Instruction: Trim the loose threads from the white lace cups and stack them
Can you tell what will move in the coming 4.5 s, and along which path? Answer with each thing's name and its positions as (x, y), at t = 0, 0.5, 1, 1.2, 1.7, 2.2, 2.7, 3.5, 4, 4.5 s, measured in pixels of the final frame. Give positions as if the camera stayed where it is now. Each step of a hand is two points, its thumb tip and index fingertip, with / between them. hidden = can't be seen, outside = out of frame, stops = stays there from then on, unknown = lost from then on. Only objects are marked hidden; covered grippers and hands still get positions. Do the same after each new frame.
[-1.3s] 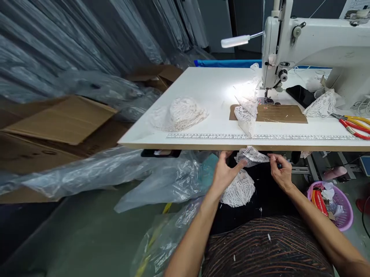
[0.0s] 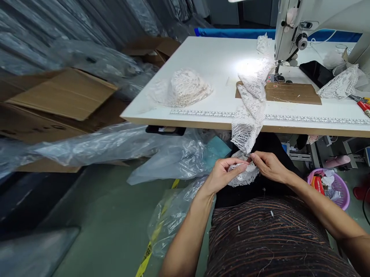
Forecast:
blue thread snips: (250, 156) (255, 145) (261, 135) (270, 148) (271, 211) (263, 167) (262, 163) (261, 158) (239, 194) (257, 173)
white lace cup: (243, 165) (243, 169) (242, 164) (232, 162) (249, 166) (243, 164) (243, 162) (231, 174) (236, 163) (236, 163)
white lace cup: (245, 134) (245, 134) (246, 129) (249, 135) (261, 185) (250, 177) (248, 176) (241, 169) (219, 194) (238, 177)
left hand: (249, 166)/(249, 165) (248, 166)/(247, 171) (249, 165)/(250, 166) (235, 158)/(237, 154) (264, 170)/(269, 174) (257, 168)/(256, 168) (256, 166)/(255, 169) (229, 169)/(223, 173) (217, 168)/(221, 169) (242, 191)/(235, 188)
right hand: (248, 155)/(247, 166) (247, 161)/(254, 171) (252, 138)/(258, 134) (263, 147)/(261, 146) (264, 200)/(253, 195) (263, 161)/(260, 175) (256, 160)/(257, 173) (250, 161)/(255, 164) (222, 210)/(217, 186) (246, 175)/(255, 182)

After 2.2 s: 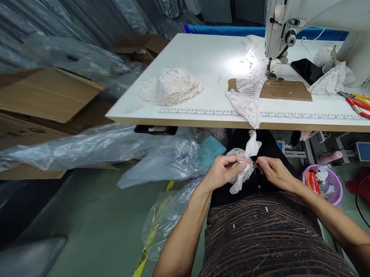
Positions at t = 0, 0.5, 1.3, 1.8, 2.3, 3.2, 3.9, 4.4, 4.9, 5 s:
blue thread snips: (256, 164) (256, 160) (255, 155) (233, 191) (251, 170) (260, 154) (257, 168) (259, 167) (241, 157) (241, 158)
white lace cup: (236, 162) (236, 159) (225, 172) (229, 160) (229, 160) hidden hidden hidden hidden hidden
white lace cup: (243, 174) (241, 173) (235, 166) (212, 192) (231, 174) (237, 166) hidden hidden hidden hidden
white lace cup: (253, 144) (253, 144) (253, 144) (253, 144) (253, 144) (252, 143) (234, 174) (239, 174) (235, 172) (235, 172)
left hand: (250, 165)/(250, 165) (249, 163)/(248, 166) (223, 167)/(216, 171) (209, 165)/(214, 168) (236, 188)/(229, 186) (239, 145)/(240, 142) (247, 168)/(248, 162) (245, 167)/(245, 168) (241, 165)/(242, 169) (240, 165)/(240, 171)
right hand: (256, 157)/(253, 172) (248, 157)/(251, 170) (243, 158)/(249, 162) (215, 208)/(211, 184) (240, 172)/(249, 180) (252, 152)/(252, 154) (245, 175)/(248, 166) (250, 170)/(248, 173) (240, 154)/(244, 168) (241, 154)/(244, 168)

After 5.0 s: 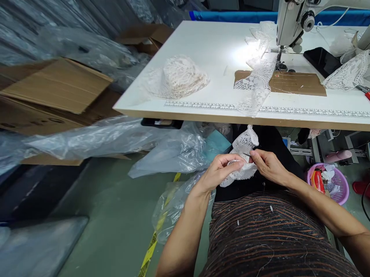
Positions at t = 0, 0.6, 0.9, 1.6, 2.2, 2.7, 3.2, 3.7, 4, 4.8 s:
blue thread snips: (247, 155) (260, 144) (265, 139) (267, 151) (257, 151) (255, 153) (259, 157) (270, 149) (275, 147) (264, 163)
white lace cup: (240, 169) (239, 167) (242, 163) (236, 157) hidden hidden hidden (238, 163) (236, 164) (245, 178)
white lace cup: (245, 140) (245, 140) (245, 140) (249, 138) (246, 167) (243, 168) (242, 170) (256, 161) (259, 159) hidden
left hand: (246, 163)/(245, 168) (245, 160)/(242, 165) (245, 157)/(243, 163) (243, 148)/(244, 135) (253, 158)/(252, 158) (251, 158)/(251, 161) (252, 157)/(252, 161) (238, 159)/(234, 151) (238, 165)/(235, 147) (254, 166)/(248, 170)
right hand: (248, 151)/(250, 165) (246, 154)/(252, 166) (260, 141)/(258, 143) (255, 148)/(257, 151) (260, 145)/(257, 159) (252, 149)/(256, 161) (244, 163)/(250, 162) (258, 152)/(261, 157) (262, 150)/(265, 151) (249, 168)/(251, 170)

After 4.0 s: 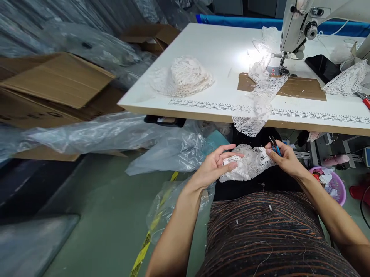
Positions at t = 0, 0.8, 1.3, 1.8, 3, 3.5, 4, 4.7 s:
blue thread snips: (276, 148) (264, 164) (263, 164) (267, 164) (271, 158) (267, 147) (266, 149) (281, 154)
white lace cup: (237, 164) (245, 177) (244, 176) (247, 171) (247, 166) (246, 163) (247, 163) (237, 158)
left hand: (239, 164)/(237, 147) (255, 166)/(249, 170) (249, 172)/(245, 173) (247, 168)/(245, 170) (246, 161)/(238, 145) (239, 164)/(240, 160) (244, 155)/(242, 161) (268, 180)/(270, 182)
right hand: (263, 150)/(266, 151) (250, 168)/(251, 170) (253, 169)/(254, 173) (253, 167)/(254, 170) (253, 161)/(258, 158) (258, 148)/(258, 154) (257, 149)/(258, 153) (269, 155)/(271, 158)

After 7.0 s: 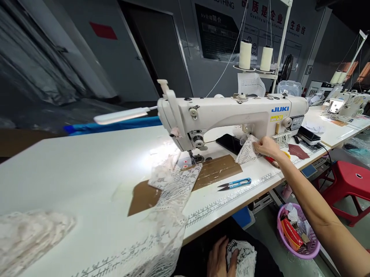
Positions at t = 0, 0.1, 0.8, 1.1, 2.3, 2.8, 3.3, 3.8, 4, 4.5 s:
white lace cup: (242, 259) (242, 259) (244, 267) (238, 271) outside outside outside (240, 267) (236, 255) (230, 248)
white lace cup: (248, 150) (248, 150) (249, 150) (252, 136) (223, 264) (228, 257) (239, 179) (242, 209) (250, 211) (252, 234)
left hand: (232, 249)/(231, 240) (231, 249)/(230, 239) (236, 249)/(233, 248) (233, 247)/(222, 236) outside/(211, 271) outside outside (224, 248)/(229, 246) (237, 257)/(245, 255) (257, 276)/(263, 270)
right hand: (255, 144)/(257, 150) (254, 149)/(256, 153) (250, 140)/(252, 144) (254, 119)/(253, 116) (221, 263)/(217, 244) (225, 250)/(217, 243) (244, 165)/(239, 157) (251, 187)/(247, 177) (256, 200)/(248, 190) (254, 216)/(243, 218)

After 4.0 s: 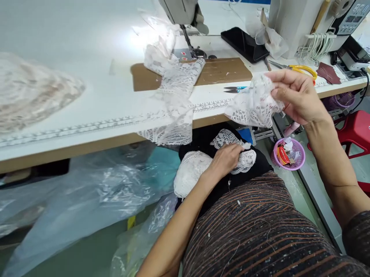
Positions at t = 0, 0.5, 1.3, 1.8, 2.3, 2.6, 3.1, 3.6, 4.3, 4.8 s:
white lace cup: (236, 151) (231, 146) (223, 146) stops
white lace cup: (256, 104) (252, 135) (223, 178) (216, 181) (204, 177) (202, 178) (199, 177) (201, 172) (194, 177) (193, 175)
left hand: (236, 152)/(243, 153) (250, 165)/(255, 163) (219, 178)/(218, 179) (215, 176)/(218, 175) (205, 169)/(196, 173) (200, 168)/(190, 172) (199, 168)/(180, 161) (198, 165)/(181, 160) (179, 174)/(170, 168) (167, 170)/(168, 156)
right hand: (266, 94)/(257, 82) (257, 122)/(246, 121) (223, 178)/(223, 176) (217, 172)/(221, 174) (203, 168)/(215, 166) (200, 168)/(214, 164) (199, 172)/(214, 158) (205, 162)/(211, 151) (200, 161)/(203, 156) (205, 160)/(209, 155)

